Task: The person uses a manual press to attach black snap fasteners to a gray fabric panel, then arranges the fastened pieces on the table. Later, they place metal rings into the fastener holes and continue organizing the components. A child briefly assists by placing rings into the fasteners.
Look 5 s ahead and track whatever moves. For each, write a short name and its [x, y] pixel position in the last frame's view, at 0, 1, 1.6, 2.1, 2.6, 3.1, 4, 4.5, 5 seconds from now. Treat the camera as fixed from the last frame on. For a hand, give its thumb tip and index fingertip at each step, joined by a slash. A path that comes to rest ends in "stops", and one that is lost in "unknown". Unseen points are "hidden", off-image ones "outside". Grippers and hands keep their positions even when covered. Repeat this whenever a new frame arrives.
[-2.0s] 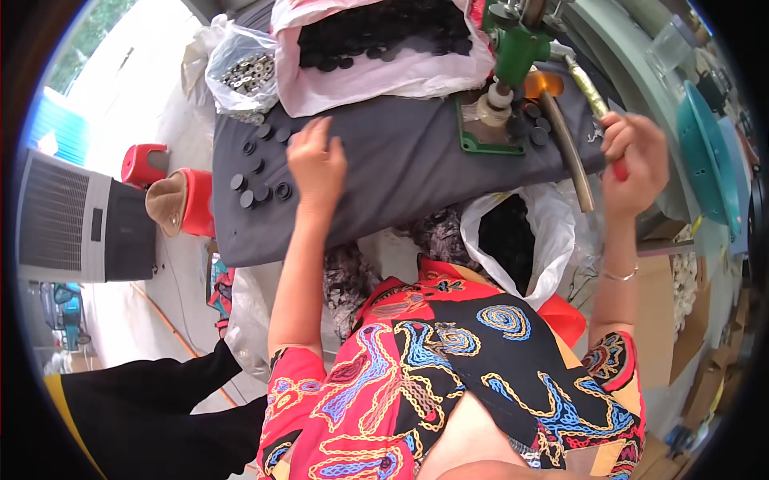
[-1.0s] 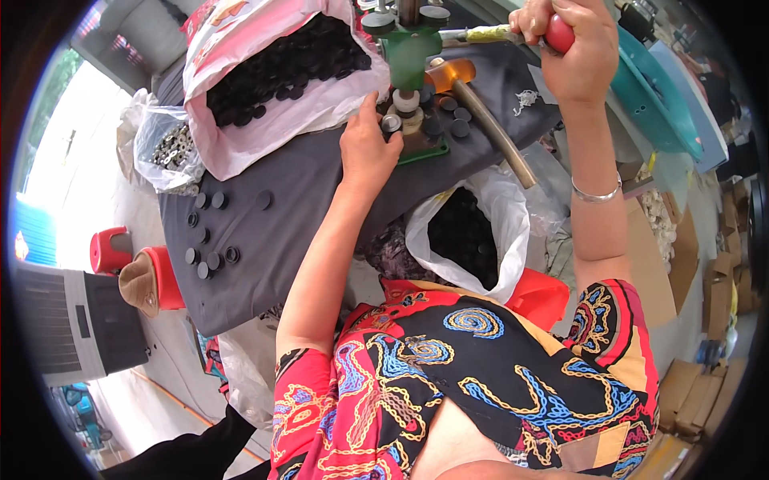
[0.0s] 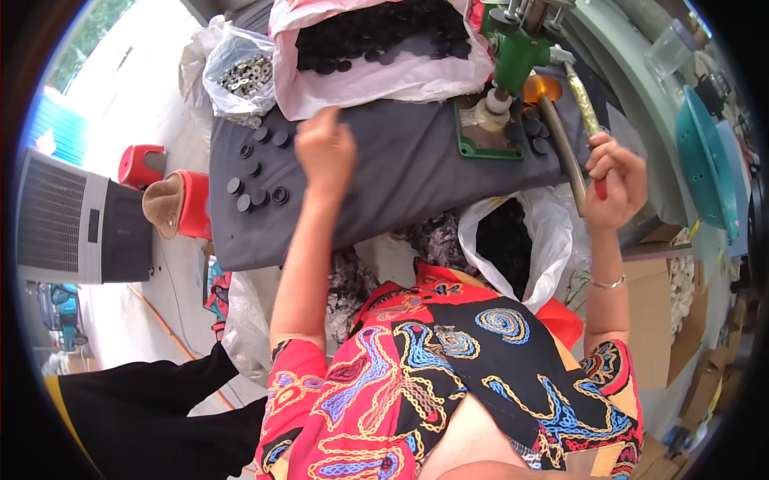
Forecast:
press lever with red knob: [586, 115] [612, 64] [581, 121] [594, 94] [610, 81] [610, 66] [582, 124] [596, 73] [584, 54]
black round cap: [281, 139] [486, 115] [482, 112] hidden hidden hidden hidden hidden hidden
black round cap: [260, 197] [260, 197] [260, 197] [255, 204] [313, 154] [489, 119] hidden hidden hidden
black round cap: [244, 203] [244, 203] [244, 203] [244, 203] [244, 203] [244, 203] [244, 203] [312, 177] [399, 151]
left hand: [341, 126]/[336, 106] [478, 123]/[472, 79] [481, 121]/[457, 71] [256, 203]/[253, 181] [316, 164]/[312, 137] [482, 126]/[475, 82] [404, 141]/[394, 105] [239, 216]/[230, 207] [243, 206]/[231, 194]
right hand: [615, 168]/[615, 143] [669, 48]/[651, 18] [610, 167]/[611, 147] [650, 123]/[640, 83] [669, 87]/[653, 48] [669, 49]/[647, 15] [608, 179]/[613, 153] [612, 41]/[605, 17] [620, 17]/outside

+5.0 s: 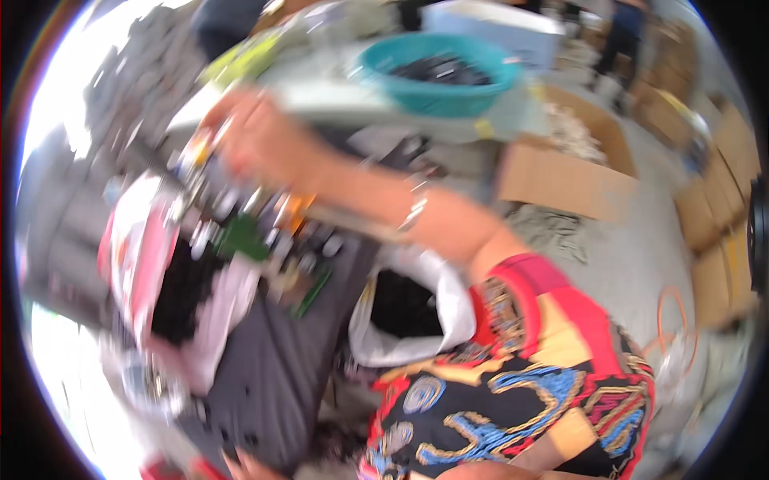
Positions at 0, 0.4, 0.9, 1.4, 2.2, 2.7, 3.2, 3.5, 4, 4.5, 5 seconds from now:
press lever with red knob: [246, 186] [270, 167] [268, 181] [313, 224] [273, 184] [272, 183] [278, 187] [300, 218] [289, 202] [272, 171] [270, 180]
black round cap: [258, 339] [278, 289] [276, 271] hidden hidden hidden hidden hidden hidden hidden hidden
black round cap: [217, 439] [217, 439] [217, 439] [217, 439] [225, 448] [267, 308] [287, 265] [282, 273] hidden hidden hidden
black round cap: [216, 423] [216, 423] [216, 423] [216, 423] [216, 423] [216, 423] [216, 423] [216, 423] [216, 433] [221, 392] [285, 271]
left hand: [233, 442]/[218, 441] [289, 295]/[257, 281] [297, 262]/[262, 251] [284, 292]/[251, 279] [229, 439]/[216, 439] [278, 312]/[245, 301] [299, 258]/[263, 248] [298, 267]/[258, 258] [219, 423]/[203, 423] [231, 383]/[207, 379] [296, 264]/[260, 254]
right hand: [234, 127]/[220, 125] [250, 103]/[232, 106] [265, 107]/[243, 115] [365, 239]/[346, 231] [285, 117]/[254, 114] [273, 115]/[248, 113] [291, 126]/[260, 123] [350, 217]/[319, 204] [329, 163]/[289, 154] [266, 97]/[241, 97] [269, 104]/[242, 104]

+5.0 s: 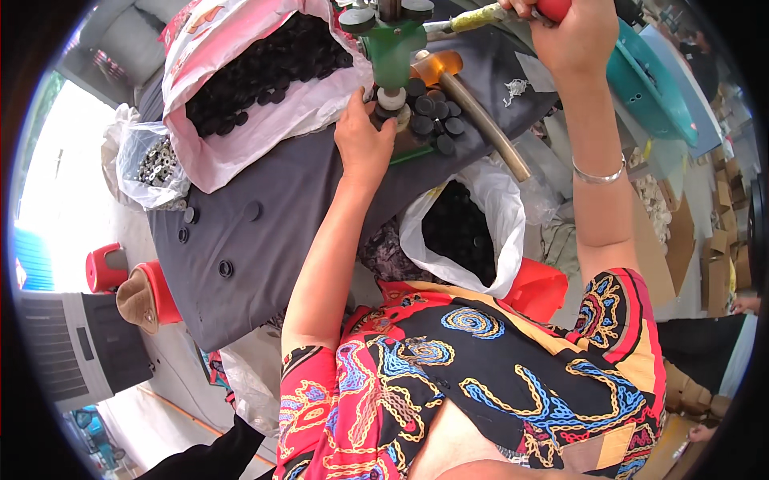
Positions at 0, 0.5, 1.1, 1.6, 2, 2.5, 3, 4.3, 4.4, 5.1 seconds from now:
press lever with red knob: [487, 16] [484, 85] [488, 11] [470, 4] outside [487, 88] outside outside stops
black round cap: [190, 216] [190, 216] [202, 204] [350, 144] [383, 113] [382, 122] hidden hidden hidden hidden
left hand: [390, 120]/[359, 88] [360, 138]/[335, 108] [208, 209]/[198, 201] [358, 149]/[336, 118] [394, 122]/[363, 88] [389, 128]/[357, 95] [354, 150]/[340, 123] [394, 178]/[395, 150] [394, 176]/[396, 149] [421, 168]/[418, 137]
right hand: outside [525, 145]/[525, 120] outside outside outside [524, 141]/[519, 126] outside [371, 90]/[358, 76] [371, 91]/[358, 77] [393, 69]/[383, 60]

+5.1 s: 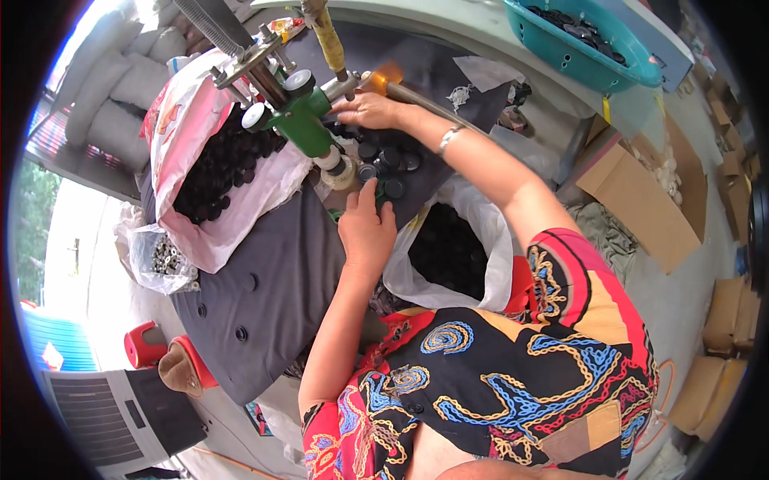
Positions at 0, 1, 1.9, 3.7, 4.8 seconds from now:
small bunch of black caps: [387, 162] [426, 206] hidden hidden hidden
large handful of black caps: hidden hidden hidden [236, 170] [247, 267]
left hand: [384, 207]/[372, 181] [426, 248]/[422, 211] [277, 330]/[268, 317] [227, 175]/[211, 177] [243, 268]/[231, 263]
right hand: [338, 123]/[330, 117] [407, 189]/[402, 179] [332, 149]/[323, 144] [234, 169]/[241, 146] [257, 264]/[255, 255]

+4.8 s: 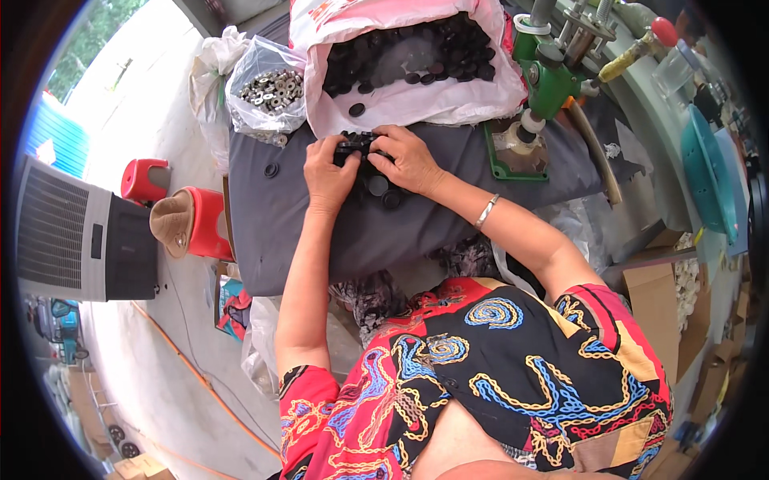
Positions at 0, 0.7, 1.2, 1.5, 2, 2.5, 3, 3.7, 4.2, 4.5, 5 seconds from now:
large handful of black caps: [359, 154] [360, 175] [373, 176] [370, 178] [356, 192] [349, 184] [337, 204] stops
left hand: [351, 152]/[342, 140] [350, 209]/[344, 181] [379, 204]/[367, 169] [323, 186]/[315, 166] [287, 159]/[285, 159] [280, 216]/[270, 203] [259, 201]/[253, 187] [274, 228]/[267, 216] [278, 242]/[270, 226] [320, 248]/[307, 222] [322, 251]/[320, 235]
right hand: [374, 157]/[376, 148] [365, 183]/[354, 150] [346, 124]/[341, 101] [376, 113]/[372, 111] [336, 188]/[333, 175] [311, 207]/[302, 197] [290, 190]/[292, 176] [277, 202]/[271, 185] [302, 202]/[296, 185] [338, 237]/[324, 222] [360, 257]/[359, 242]

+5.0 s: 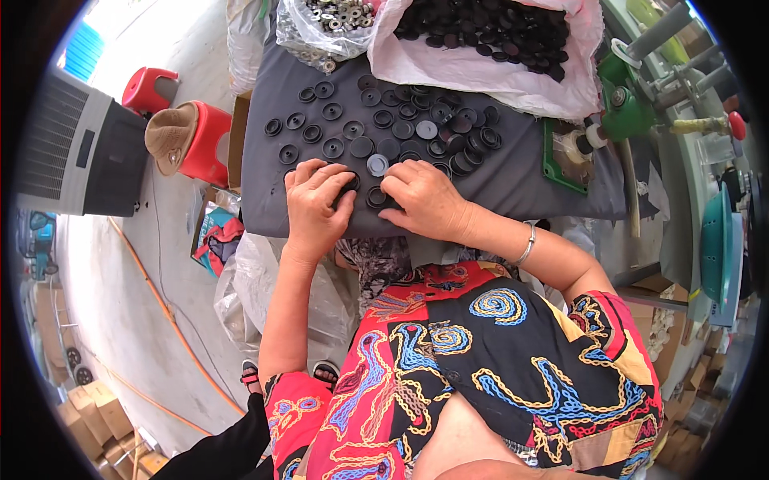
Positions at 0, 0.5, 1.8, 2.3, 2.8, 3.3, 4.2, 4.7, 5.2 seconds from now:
large handful of black caps: [415, 132] [415, 132] [415, 132] [415, 132] [415, 132] [415, 132] [413, 130] [414, 129] [393, 130]
left hand: [348, 191]/[351, 174] [360, 160]/[369, 147] [256, 146]/[256, 144] [255, 148]/[254, 144] [253, 149]/[253, 144] [249, 152]/[249, 145] [402, 152]/[396, 109] [363, 157]/[367, 136] [365, 165]/[365, 144]
right hand: [387, 208]/[393, 191] [379, 184]/[379, 168] [294, 77]/[289, 78] [323, 89]/[316, 82] [316, 28]/[319, 23] [377, 47]/[380, 41] [419, 85]/[413, 63] [412, 167]/[410, 156] [411, 159]/[407, 153]

